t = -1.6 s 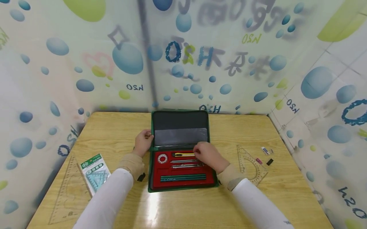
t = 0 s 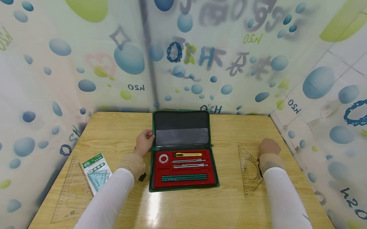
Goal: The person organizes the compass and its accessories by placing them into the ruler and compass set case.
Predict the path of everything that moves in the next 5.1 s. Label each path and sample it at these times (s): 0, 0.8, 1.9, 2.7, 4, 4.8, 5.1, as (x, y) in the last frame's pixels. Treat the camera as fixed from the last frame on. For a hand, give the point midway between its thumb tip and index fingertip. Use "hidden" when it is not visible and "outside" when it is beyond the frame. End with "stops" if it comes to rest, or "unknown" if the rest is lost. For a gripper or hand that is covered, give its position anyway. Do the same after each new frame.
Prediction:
white eraser: hidden hidden (217, 134) (181, 153) (160, 171) stops
right hand: (262, 145) (250, 137) (214, 136) (178, 155) (159, 171) stops

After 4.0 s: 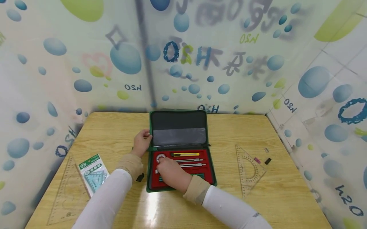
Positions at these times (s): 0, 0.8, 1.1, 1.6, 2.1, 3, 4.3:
right hand: (157, 171) (158, 172) (158, 173) (158, 172) (175, 157) (251, 140) (266, 154)

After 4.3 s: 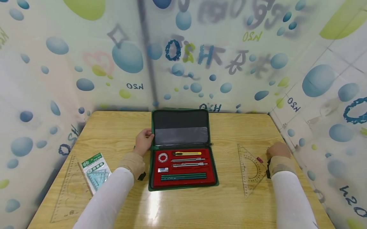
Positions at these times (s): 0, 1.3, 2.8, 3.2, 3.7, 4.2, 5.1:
right hand: (268, 154) (266, 151) (204, 168) stops

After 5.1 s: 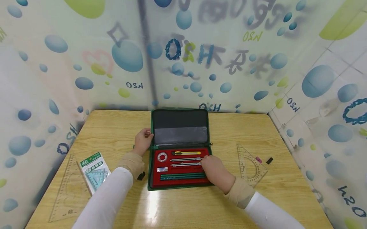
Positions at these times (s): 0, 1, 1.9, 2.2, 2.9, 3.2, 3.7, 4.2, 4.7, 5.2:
small dark lead case: (270, 160) hidden hidden hidden (232, 140) (215, 145) (181, 165) (176, 168) stops
right hand: (202, 167) (243, 148) (268, 163) unknown

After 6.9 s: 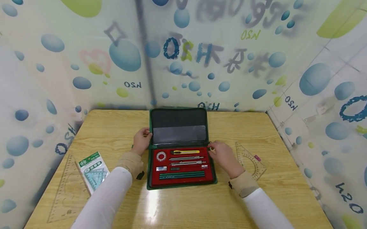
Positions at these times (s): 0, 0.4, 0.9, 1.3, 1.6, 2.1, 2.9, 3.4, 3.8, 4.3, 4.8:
right hand: (206, 150) (242, 148) (256, 159) (257, 158) (255, 156) (230, 147) (192, 155) (180, 163) (178, 168) stops

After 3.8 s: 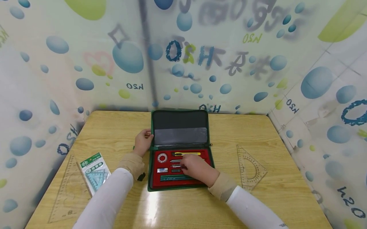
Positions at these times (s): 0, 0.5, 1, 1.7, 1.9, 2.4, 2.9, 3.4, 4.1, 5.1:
right hand: (179, 170) (179, 171) (178, 171) (179, 171) (180, 172) (180, 173) (182, 169) (201, 156) (244, 164) (246, 163)

